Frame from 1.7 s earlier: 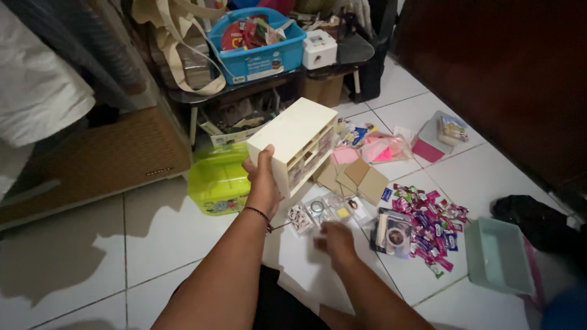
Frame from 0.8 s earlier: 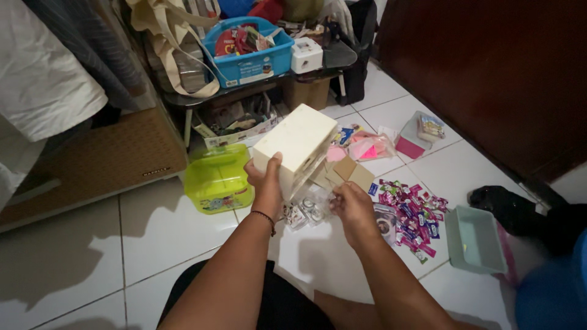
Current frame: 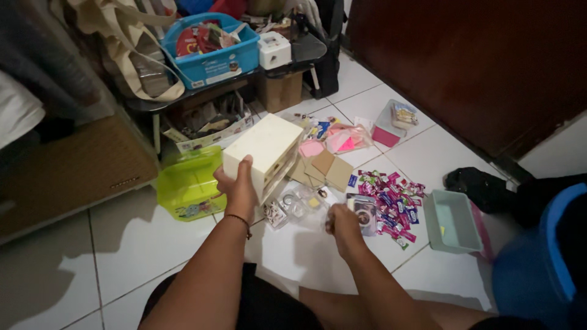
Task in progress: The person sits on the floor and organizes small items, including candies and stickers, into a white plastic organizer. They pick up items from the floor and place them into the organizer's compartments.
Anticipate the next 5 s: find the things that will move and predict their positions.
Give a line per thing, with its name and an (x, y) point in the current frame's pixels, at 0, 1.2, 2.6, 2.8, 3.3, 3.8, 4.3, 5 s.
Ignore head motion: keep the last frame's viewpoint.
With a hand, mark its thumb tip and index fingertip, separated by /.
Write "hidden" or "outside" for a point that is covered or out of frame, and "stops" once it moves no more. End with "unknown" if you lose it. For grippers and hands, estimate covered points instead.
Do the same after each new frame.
white plastic drawer organizer: (264, 156) (267, 155) (296, 151) (295, 147) (289, 139) (284, 145) (280, 148) (282, 150)
empty clear drawer: (313, 216) (300, 214) stops
clear drawer with pink trinkets: hidden (296, 153) (324, 161) (323, 158) (319, 148) (317, 162) (321, 160) (323, 169)
left hand: (248, 158)/(226, 163) (247, 160)/(232, 165) (270, 158)/(258, 153) (273, 155)/(257, 149) (268, 147)/(252, 145) (269, 149)/(245, 147) (262, 146)/(241, 151) (271, 151)/(247, 145)
right hand: (334, 208)/(332, 214) (321, 228)/(322, 222) (326, 159)/(323, 160) (327, 157)/(321, 157) (329, 156)/(325, 159) (342, 172)/(337, 176) (346, 164)/(339, 168) (345, 167)/(340, 176)

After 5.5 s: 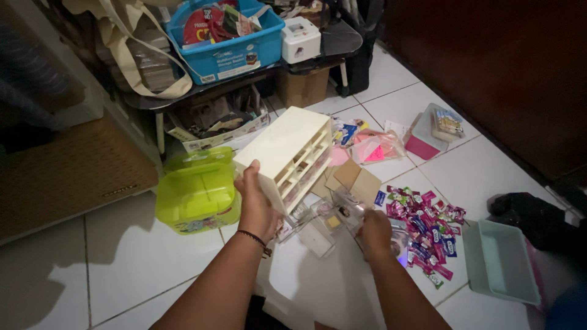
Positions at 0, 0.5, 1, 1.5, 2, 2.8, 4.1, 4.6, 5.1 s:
white plastic drawer organizer: (285, 158) (303, 157) (305, 158) (304, 156) (286, 162) (295, 166) (297, 161) (331, 175) (321, 167)
clear drawer with black cord: (309, 178) (321, 183) (321, 193) (316, 197) (312, 196) (331, 219) (335, 226) hidden hidden
clear drawer with white pad: (291, 199) (299, 201) hidden hidden hidden hidden (299, 201) (315, 217) (314, 220)
left hand: (253, 163)/(252, 169) (267, 165)/(267, 169) (271, 166)/(261, 160) (274, 165)/(258, 158) (261, 164)/(245, 166) (280, 170)/(254, 165) (267, 172)/(263, 173) (303, 184)/(284, 175) (292, 175)/(277, 170)
right hand: (368, 213)/(364, 219) (350, 196)/(348, 198) (328, 188)/(323, 194) (337, 188)/(332, 195) (336, 184)/(333, 196) (358, 213)/(353, 220) (346, 228)/(356, 232) (323, 216)/(317, 220) (332, 214)/(328, 218)

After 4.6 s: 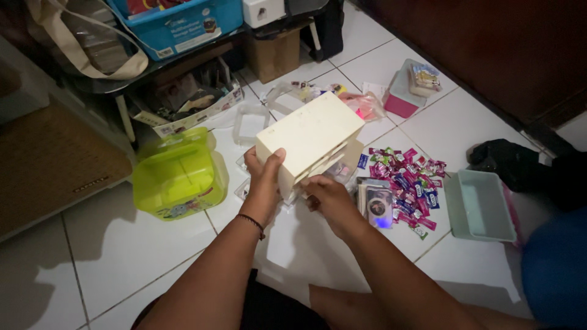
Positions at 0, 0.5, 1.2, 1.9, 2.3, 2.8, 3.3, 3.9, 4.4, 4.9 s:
white plastic drawer organizer: (310, 142) (299, 135) (294, 140) (283, 129) (280, 122) (278, 124) (284, 130) (289, 133) (293, 138) (293, 141)
left hand: (281, 154)/(263, 148) (269, 146)/(254, 144) (267, 143)/(249, 145) (259, 144)/(238, 142) (253, 146)/(237, 144) (253, 143)/(234, 138) (270, 152)/(239, 145) (279, 153)/(247, 146) (276, 153)/(251, 150) (270, 152)/(252, 150)
right hand: (307, 185)/(302, 189) (316, 182)/(313, 187) (316, 183)/(313, 190) (322, 184)/(317, 193) (322, 185)/(318, 193) (317, 187)/(312, 194) (297, 181)/(299, 177) (298, 184)/(296, 179) (301, 185)/(305, 183) (309, 189)/(316, 197)

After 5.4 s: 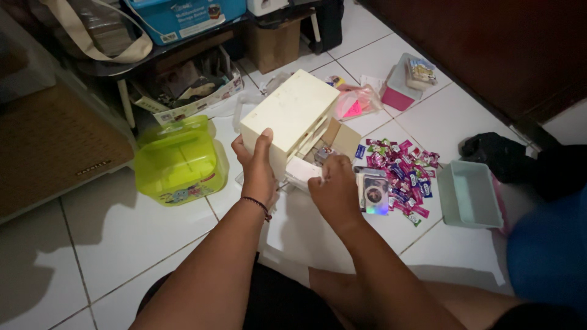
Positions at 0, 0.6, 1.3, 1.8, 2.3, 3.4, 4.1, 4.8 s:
white plastic drawer organizer: (289, 119) (289, 117) (268, 112) (282, 119) (288, 122) (282, 131) (262, 115) (264, 116)
clear drawer with white pad: (304, 172) (306, 176) (325, 177) (322, 185) stops
clear drawer with red-and-white pack: hidden hidden hidden (322, 114) (327, 133) (326, 158) (310, 211) (307, 211)
left hand: (266, 133)/(250, 132) (267, 132)/(247, 132) (242, 126)/(233, 129) (236, 128)/(265, 123) (251, 128)/(253, 127) (248, 128)/(236, 124) (227, 125)/(217, 120) (230, 126)/(218, 128)
right hand: (318, 178)/(328, 172) (304, 194)/(307, 178) (327, 195)/(327, 183) (319, 189)/(329, 177) (328, 127)/(326, 135) (344, 156)/(342, 167) (327, 211)/(325, 219) (327, 209)/(330, 193)

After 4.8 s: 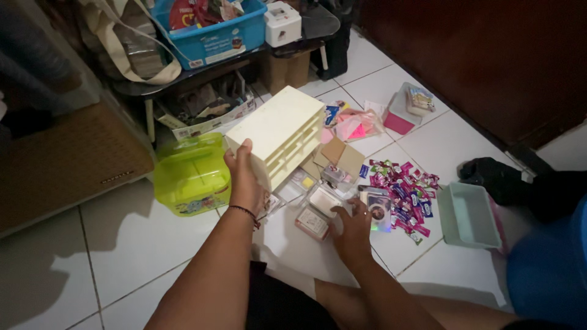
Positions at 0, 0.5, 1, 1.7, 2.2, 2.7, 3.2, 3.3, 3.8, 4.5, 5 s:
white plastic drawer organizer: (276, 136) (282, 136) (283, 140) (287, 141) (284, 144) (283, 149) (284, 154) (284, 154) (288, 154) (289, 155) (293, 156)
clear drawer with pink trinkets: (337, 177) (337, 177) (337, 177) (333, 177) (338, 179) (355, 168) (344, 176) (343, 178) (350, 177) stops
left hand: (246, 143)/(235, 145) (251, 144)/(245, 143) (252, 146)/(248, 147) (256, 146)/(248, 145) (248, 147)/(252, 148) (251, 147)/(263, 146) (252, 151)/(262, 150) (252, 150)/(260, 151) (257, 150)/(262, 152) (259, 148)/(270, 149) (260, 151)/(261, 155)
right hand: (330, 224)/(333, 209) (331, 205)/(333, 197) (326, 212)/(330, 199) (329, 207)/(329, 201) (350, 195)/(346, 188) (356, 191)/(364, 185) (345, 196)/(348, 177) (344, 199)/(348, 178) (348, 195)/(344, 181) (368, 182)/(356, 182) (366, 181)/(355, 181)

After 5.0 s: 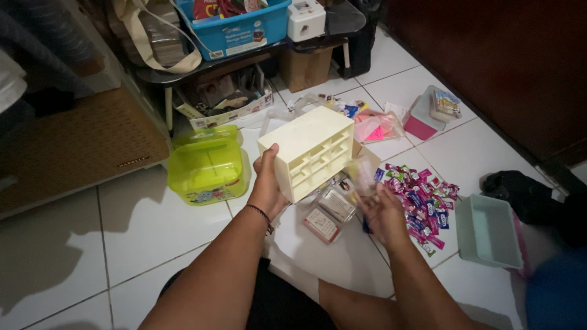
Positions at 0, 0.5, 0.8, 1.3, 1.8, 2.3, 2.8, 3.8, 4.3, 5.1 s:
white plastic drawer organizer: (307, 153) (310, 155) (314, 158) (315, 158) (305, 157) (321, 158) (314, 153) (310, 152) (308, 151) (304, 157)
clear drawer with pink trinkets: (362, 176) (359, 176) (359, 170) (363, 166) (363, 157) (364, 152) (354, 140) (347, 137) (345, 133) (338, 138)
left hand: (275, 147)/(275, 150) (278, 147)/(277, 153) (284, 150)/(279, 151) (289, 150)/(279, 149) (273, 144)/(288, 146) (286, 147)/(287, 149) (280, 145)/(283, 147) (277, 141)/(278, 148) (274, 142)/(279, 146) (269, 149)/(279, 150)
right hand: (381, 184)/(369, 184) (361, 190)/(359, 180) (363, 187)/(363, 177) (366, 176)/(365, 167) (353, 162)/(385, 146) (353, 158)/(383, 145) (354, 182)/(350, 153) (334, 225)/(335, 211) (337, 224)/(334, 209) (343, 226)/(331, 203)

